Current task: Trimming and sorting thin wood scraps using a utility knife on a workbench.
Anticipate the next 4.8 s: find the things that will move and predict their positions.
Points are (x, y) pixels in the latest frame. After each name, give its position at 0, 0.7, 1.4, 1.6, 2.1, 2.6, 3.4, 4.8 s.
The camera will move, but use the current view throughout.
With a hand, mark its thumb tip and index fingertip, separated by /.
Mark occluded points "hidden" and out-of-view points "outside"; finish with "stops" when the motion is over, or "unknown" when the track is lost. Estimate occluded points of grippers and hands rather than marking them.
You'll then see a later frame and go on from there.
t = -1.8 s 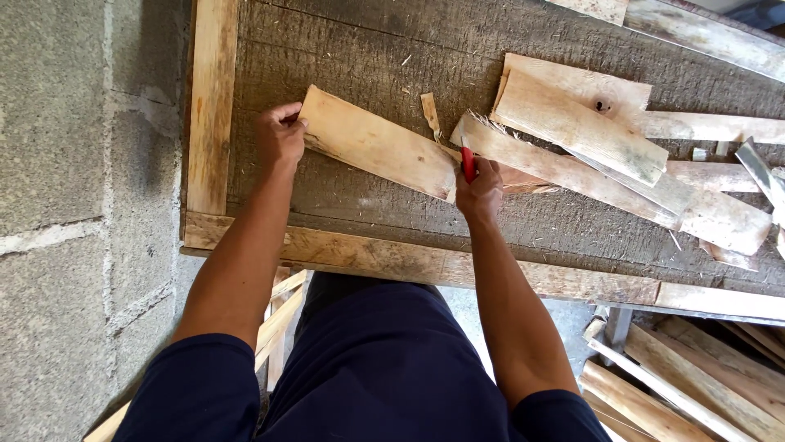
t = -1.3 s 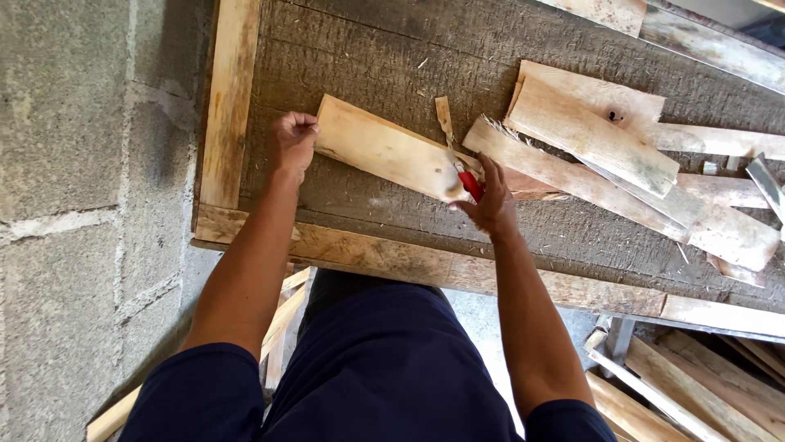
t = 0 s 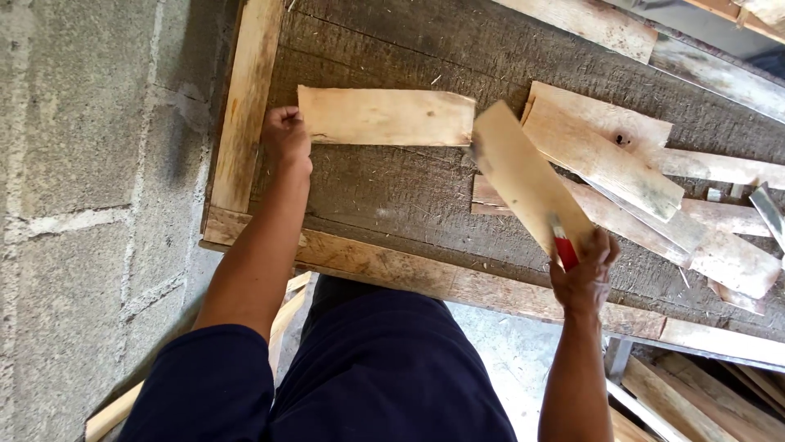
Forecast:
red utility knife: (563, 246) (539, 252) (424, 207) (431, 204) (436, 201) (441, 203) (439, 129) (436, 166)
long wood slat with dark knot: (530, 179) (545, 165) (419, 121) (418, 122) (414, 118) (413, 117) (409, 116) (407, 114)
left hand: (299, 115)/(298, 113) (310, 125)/(292, 115) (411, 136)/(393, 107) (403, 141)/(387, 107) (425, 164)/(428, 119) (423, 165)/(428, 118) (421, 168)/(430, 115) (419, 166)/(428, 111)
right hand: (551, 255)/(601, 231) (511, 256)/(556, 243) (412, 220)/(455, 196) (421, 220)/(446, 195) (427, 216)/(446, 191) (432, 215)/(451, 193) (443, 156)/(447, 113) (443, 184)/(438, 157)

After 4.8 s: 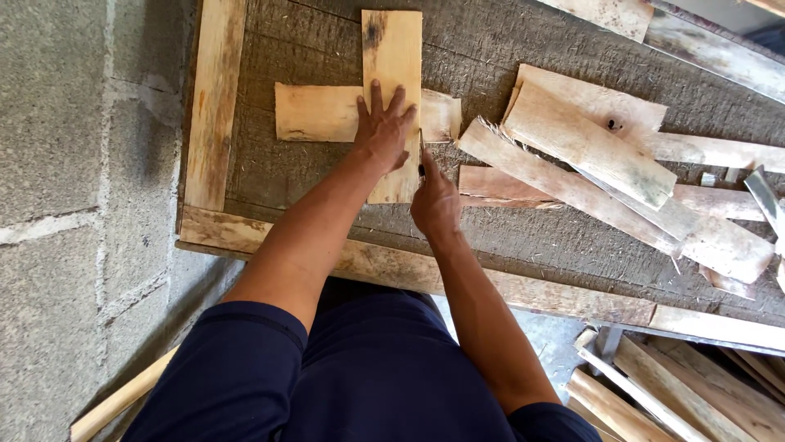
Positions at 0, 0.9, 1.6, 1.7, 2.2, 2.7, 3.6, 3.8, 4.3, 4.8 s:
red utility knife: (422, 160) (422, 121) (422, 142) (423, 150) (430, 170) (427, 117) (419, 132) (425, 151) (439, 159) (421, 112)
right hand: (430, 178)/(424, 151) (426, 136)/(430, 107) (435, 154)/(423, 123) (435, 167)/(425, 138) (436, 187)/(433, 162) (435, 133)/(433, 108) (429, 150)/(424, 122) (433, 166)/(426, 143) (439, 171)/(435, 149) (426, 130)/(425, 103)

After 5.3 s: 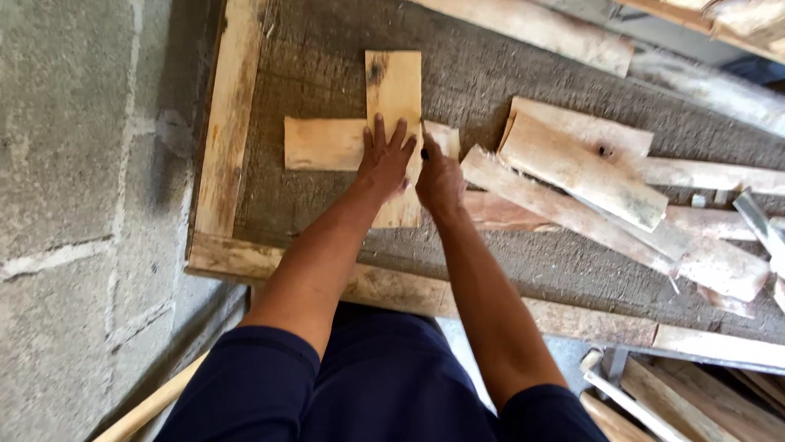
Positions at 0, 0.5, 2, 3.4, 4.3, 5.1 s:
red utility knife: (426, 145) (422, 167) (449, 126) (429, 143) (429, 205) (428, 182)
pale wood veneer sheet with small knot: (351, 145) (351, 145) (351, 145) (351, 145) (351, 145) (335, 156)
small wood veneer offcut: hidden hidden (435, 151) (480, 147) stops
left hand: (407, 182)/(413, 133) (406, 183)/(414, 134) (405, 185)/(413, 136) (407, 184)/(414, 133) (405, 188)/(413, 137) (309, 157)/(275, 143)
right hand: (430, 158)/(429, 130) (432, 184)/(427, 160) (436, 155)/(449, 137) (431, 156)/(434, 132) (433, 221)/(432, 194) (397, 202)/(431, 193)

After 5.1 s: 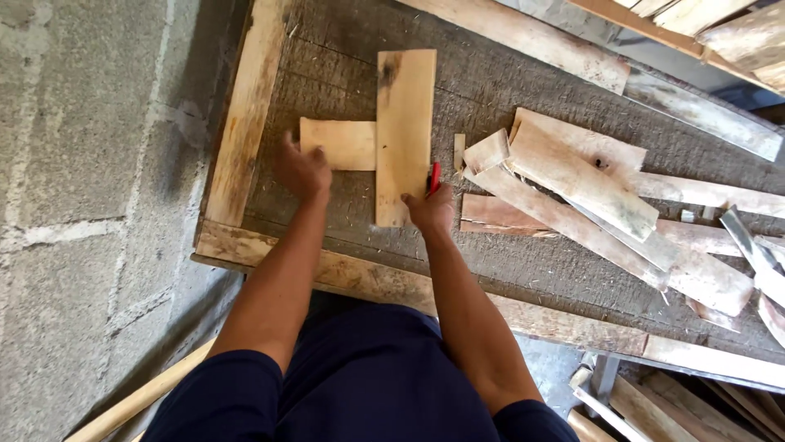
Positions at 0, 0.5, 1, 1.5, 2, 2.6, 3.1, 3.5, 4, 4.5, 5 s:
red utility knife: (434, 178) (518, 193) (442, 186) (418, 184) (419, 187) (419, 193) (507, 217) (510, 212) (463, 208) (449, 202) (492, 221)
long wood slat with dark knot: (405, 138) (499, 146) (493, 149) (493, 149) (493, 149) (493, 149) (493, 149) (492, 152) (420, 144) (392, 139) (392, 139)
pale wood veneer sheet with small knot: (348, 145) (327, 65) (382, 110) (379, 105) (380, 99) (378, 104) (381, 111) (381, 115) (351, 117) (406, 166) (462, 212)
left hand: (321, 148)/(288, 133) (317, 134)/(317, 132) (400, 180)/(403, 170) (393, 183)/(404, 169) (396, 181)/(404, 165) (399, 171)/(402, 160) (368, 146)/(355, 141) (368, 154)/(363, 146) (337, 161)/(332, 155) (374, 200)/(380, 193) (411, 209)/(415, 209)
right hand: (404, 196)/(437, 190) (493, 204)/(499, 207) (441, 206)/(452, 174) (426, 199)/(424, 176) (424, 206)/(420, 177) (428, 218)/(421, 196) (497, 225)/(509, 216) (491, 219)/(502, 218) (443, 216)/(451, 215) (429, 208)/(432, 207) (464, 229)/(470, 226)

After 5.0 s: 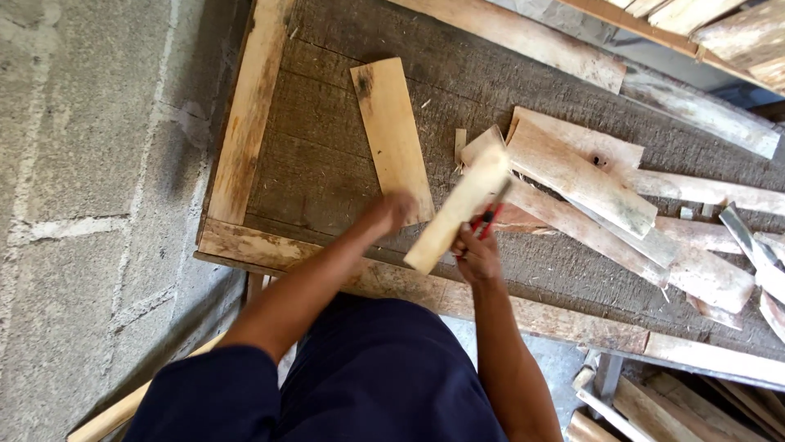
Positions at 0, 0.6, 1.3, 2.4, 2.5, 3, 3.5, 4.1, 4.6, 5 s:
red utility knife: (488, 217) (550, 263) (550, 249) (439, 112) (438, 113) (439, 117) (436, 152) stops
long wood slat with dark knot: (392, 141) (404, 134) (379, 115) (398, 197) stops
pale wood veneer sheet with small knot: (459, 209) (520, 243) (514, 235) (403, 120) stops
left hand: (408, 207)/(413, 207) (387, 116)/(377, 40) (293, 92)/(293, 85) (387, 188)/(377, 162) (388, 187)/(381, 156) (387, 183)/(382, 159) (385, 181)/(377, 144) (385, 181)/(378, 148) (385, 181)/(378, 148) (370, 168)/(359, 139)
right hand: (461, 225)/(467, 223) (520, 263)/(525, 259) (522, 253)/(524, 248) (421, 125)/(432, 123) (421, 124)/(432, 123) (424, 131)/(431, 130) (420, 163)/(430, 159) stops

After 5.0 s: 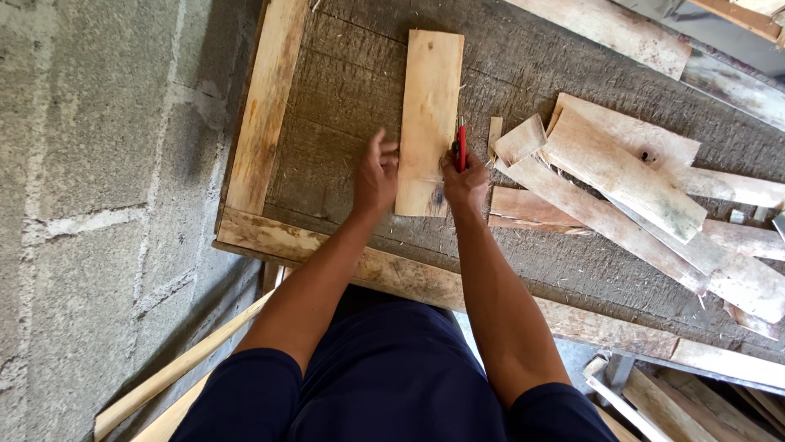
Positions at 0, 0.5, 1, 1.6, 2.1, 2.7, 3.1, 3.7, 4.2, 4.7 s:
red utility knife: (461, 147) (464, 148) (462, 148) (461, 147) (497, 152) (474, 134) (465, 78) (463, 72) (460, 69) (458, 81)
left hand: (392, 161)/(381, 129) (404, 153)/(389, 122) (417, 144)/(398, 110) (424, 120)/(414, 126) (434, 159)/(428, 110) (422, 162)/(432, 102) (424, 143)/(432, 112) (418, 146)/(430, 115) (419, 145)/(428, 111) (420, 142)/(424, 121)
right hand: (444, 162)/(450, 156) (447, 163)/(450, 156) (446, 160)/(453, 153) (449, 159)/(455, 151) (475, 158)/(476, 159) (475, 151)/(483, 121) (464, 110)/(473, 70) (464, 115)/(474, 61) (464, 102)/(470, 58) (467, 113)/(467, 72)

